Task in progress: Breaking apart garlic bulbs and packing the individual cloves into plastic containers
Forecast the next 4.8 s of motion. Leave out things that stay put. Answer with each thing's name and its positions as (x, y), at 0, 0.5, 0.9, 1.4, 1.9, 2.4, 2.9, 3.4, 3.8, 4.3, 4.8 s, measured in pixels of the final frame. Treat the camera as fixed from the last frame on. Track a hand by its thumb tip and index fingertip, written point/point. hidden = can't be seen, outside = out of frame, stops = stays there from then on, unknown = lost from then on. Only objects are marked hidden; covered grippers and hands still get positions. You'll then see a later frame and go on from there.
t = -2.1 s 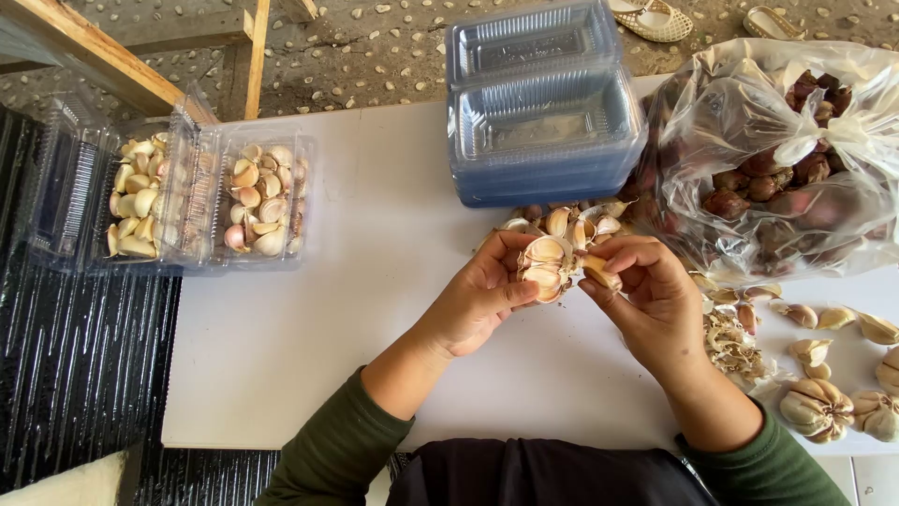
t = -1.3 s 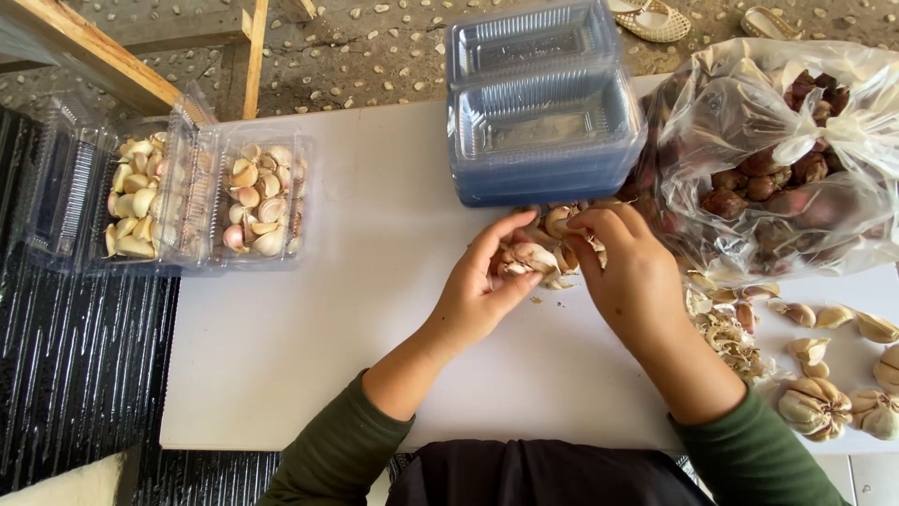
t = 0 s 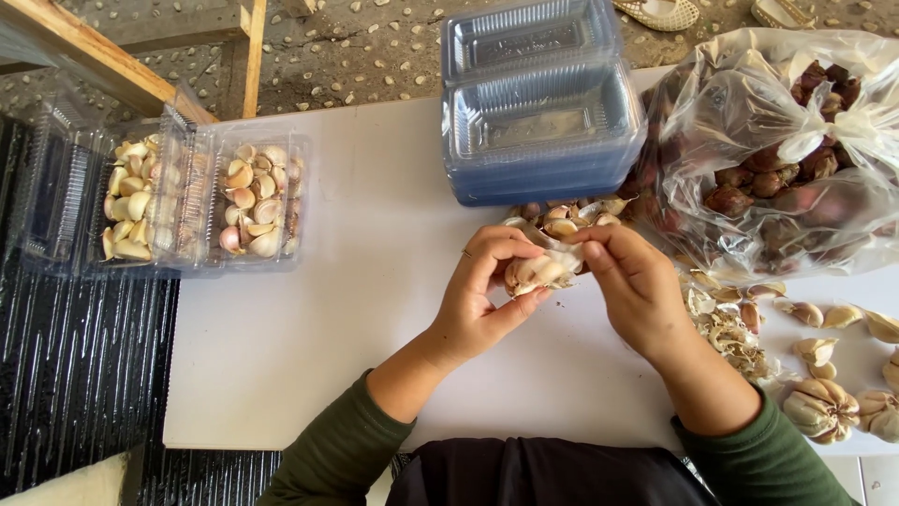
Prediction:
garlic bulb: (538, 273) (540, 272) (539, 269) (525, 265) (543, 268) (544, 279) (536, 261) (516, 251) (525, 255) (543, 266) (548, 273)
garlic clove: hidden hidden hidden hidden hidden hidden (584, 271) (591, 232) hidden hidden hidden
left hand: (542, 291)/(534, 253) (553, 297)/(531, 253) (544, 291)/(531, 254) (544, 275)/(523, 250) (547, 286)/(554, 249) (554, 292)/(556, 258) (534, 264)/(540, 235) (517, 257)/(519, 222) (534, 266)/(530, 232) (548, 278)/(542, 243) (548, 290)/(545, 266)
right hand: (589, 243)/(571, 241) (566, 272)/(573, 262) (565, 286)/(574, 280) (585, 292)/(590, 287) (603, 299)/(614, 279) (568, 288)/(571, 270) (580, 283)/(598, 275) (604, 226)/(596, 211) (594, 231)/(590, 220) (551, 284)/(545, 247) (556, 288)/(556, 260)

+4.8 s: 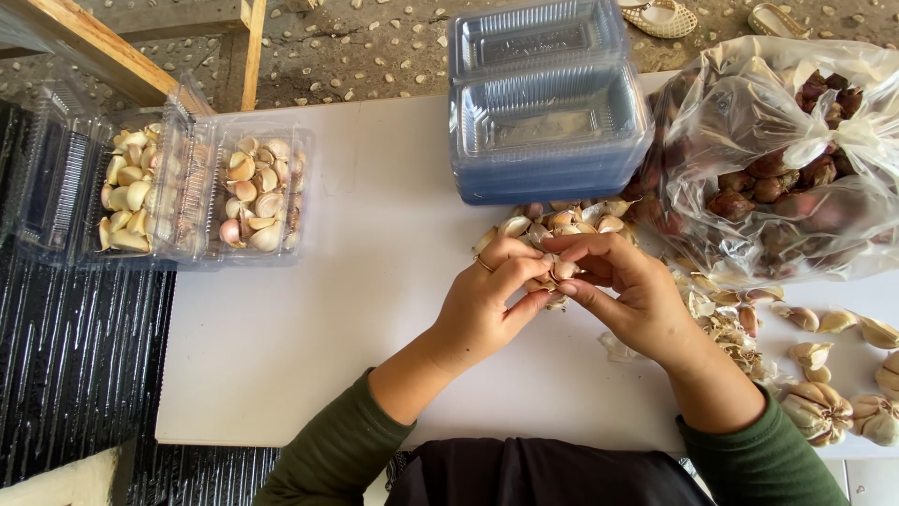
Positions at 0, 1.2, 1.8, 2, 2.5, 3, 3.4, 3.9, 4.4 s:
garlic bulb: (553, 273) (568, 267) (573, 267) (605, 267) (554, 273) (548, 278) stops
left hand: (553, 290)/(551, 266) (546, 301)/(541, 294) (544, 278)/(512, 263) (513, 250)/(486, 245) (552, 284)/(549, 254) (550, 293)/(547, 261) (549, 287)/(541, 269) (545, 280)/(540, 274) (547, 281)/(536, 278)
right hand: (562, 288)/(562, 261) (598, 268)/(577, 228) (569, 287)/(602, 247) (575, 274)/(621, 252) (556, 291)/(565, 245) (567, 280)/(568, 273) (569, 287)/(568, 282) (572, 286)/(570, 283) (565, 296)/(564, 282)

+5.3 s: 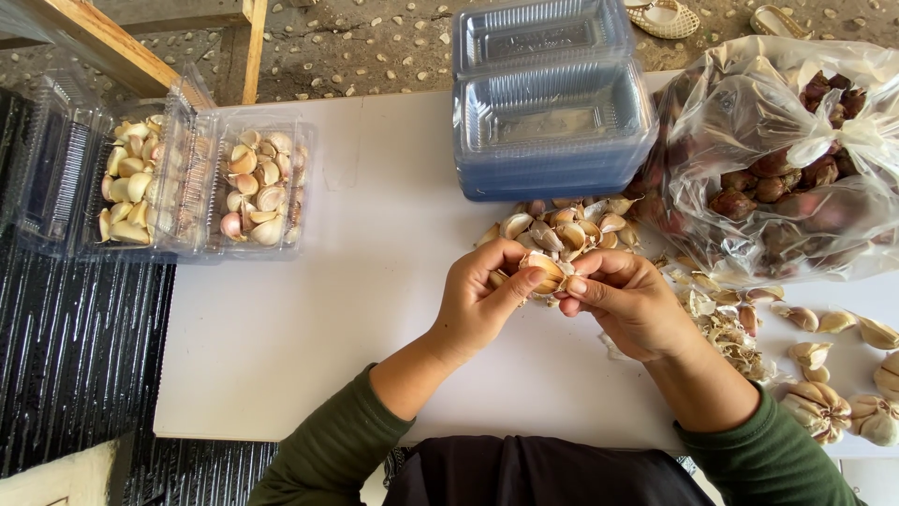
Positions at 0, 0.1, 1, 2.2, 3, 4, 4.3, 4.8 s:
garlic bulb: (544, 273) (542, 271) (545, 277) (536, 272) (539, 264) (526, 251) (545, 265) (550, 276)
left hand: (539, 268)/(534, 271) (534, 264)/(533, 268) (563, 290)/(561, 261) (555, 289)/(555, 260) (549, 268)/(552, 254) (538, 257)/(543, 240) (555, 282)/(551, 229) (566, 295)/(560, 257)
right hand: (574, 284)/(570, 278) (573, 284)/(568, 278) (621, 268)/(607, 236) (600, 230)/(608, 222) (586, 252)/(589, 242) (614, 247)/(615, 241) (575, 267)/(566, 240) (558, 278)/(566, 264)

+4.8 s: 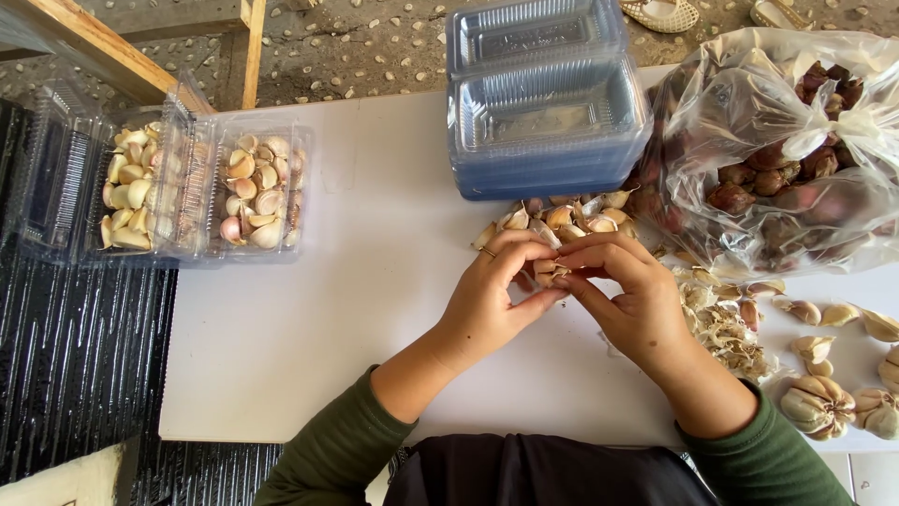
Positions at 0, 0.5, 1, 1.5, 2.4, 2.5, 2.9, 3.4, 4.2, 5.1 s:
garlic bulb: (546, 273) (536, 259) (546, 272) (546, 282) (539, 267) (539, 269) (542, 273) (542, 264) (523, 251) (536, 259)
left hand: (564, 292)/(556, 254) (550, 270)/(545, 241) (550, 269)/(548, 263) (554, 285)/(549, 276) (548, 271)/(549, 259) (547, 269)/(548, 256) (555, 275)/(558, 259) (543, 265)/(541, 262) (521, 246)/(520, 244) (541, 271)/(548, 222)
right hand: (555, 275)/(562, 261) (613, 241)/(608, 238) (556, 289)/(561, 265) (561, 300)/(562, 281) (558, 283)/(563, 256) (559, 288)/(563, 258) (564, 275)/(567, 263) (584, 271)/(591, 264) (607, 217)/(602, 206) (568, 254)/(572, 236)

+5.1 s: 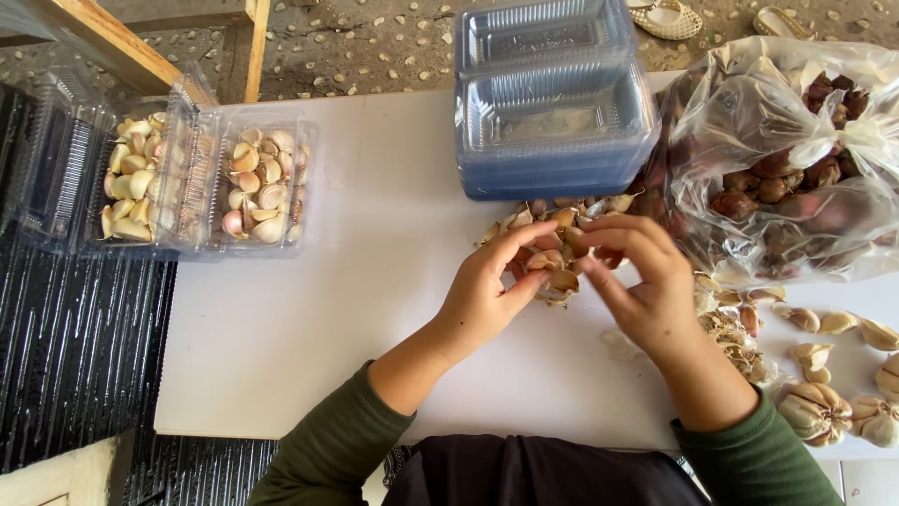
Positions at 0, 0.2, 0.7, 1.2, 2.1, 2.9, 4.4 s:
garlic bulb: (542, 260) (551, 267) (559, 267) (535, 256) (562, 267) (547, 283) (551, 269)
left hand: (547, 273)/(556, 224) (546, 272)/(545, 254) (558, 276)/(554, 257) (543, 258)/(526, 246) (558, 277)/(575, 238) (549, 279)/(556, 267) (551, 268)/(551, 264)
right hand: (575, 257)/(579, 239) (552, 278)/(551, 252) (570, 277)/(571, 258) (582, 272)/(595, 256) (557, 276)/(562, 253) (564, 294)/(568, 285) (636, 287)/(633, 284)

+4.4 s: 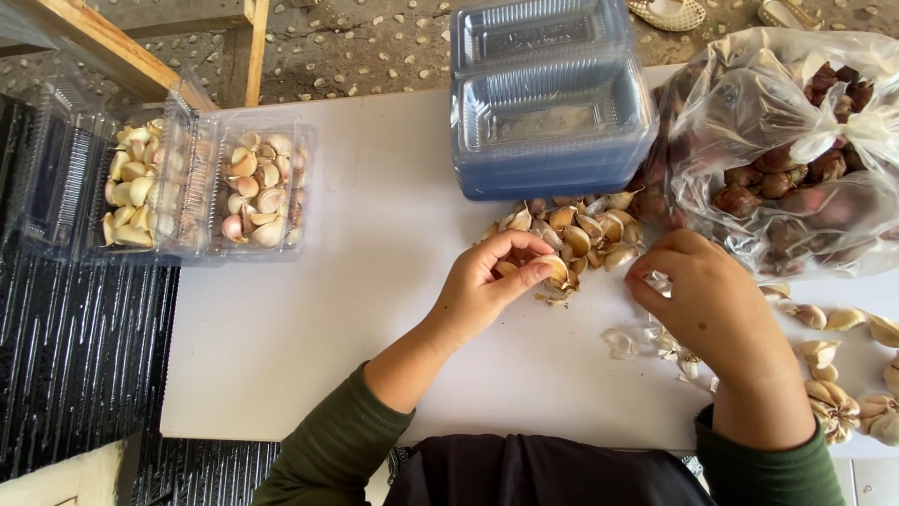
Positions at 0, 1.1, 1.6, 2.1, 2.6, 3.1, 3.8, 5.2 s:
garlic bulb: (548, 268) (531, 258) (542, 269) (541, 259) hidden hidden hidden hidden
clear plastic clamshell container: (548, 74) (548, 74) (548, 74) (548, 74) (548, 74) (548, 74) (541, 74) (475, 272)
left hand: (548, 268)/(548, 263) (536, 264)/(541, 246) (550, 275)/(552, 260) (540, 259)/(546, 240) (575, 226)/(570, 222) (550, 232)/(552, 219) (517, 153)/(512, 141) (420, 308)/(399, 266)
right hand: (635, 285)/(632, 281) (589, 234)/(585, 226) (560, 274)/(572, 260) (581, 274)/(596, 257) (634, 234)/(646, 222) (605, 240)/(600, 226) (579, 149)/(583, 130) (552, 353)/(540, 352)

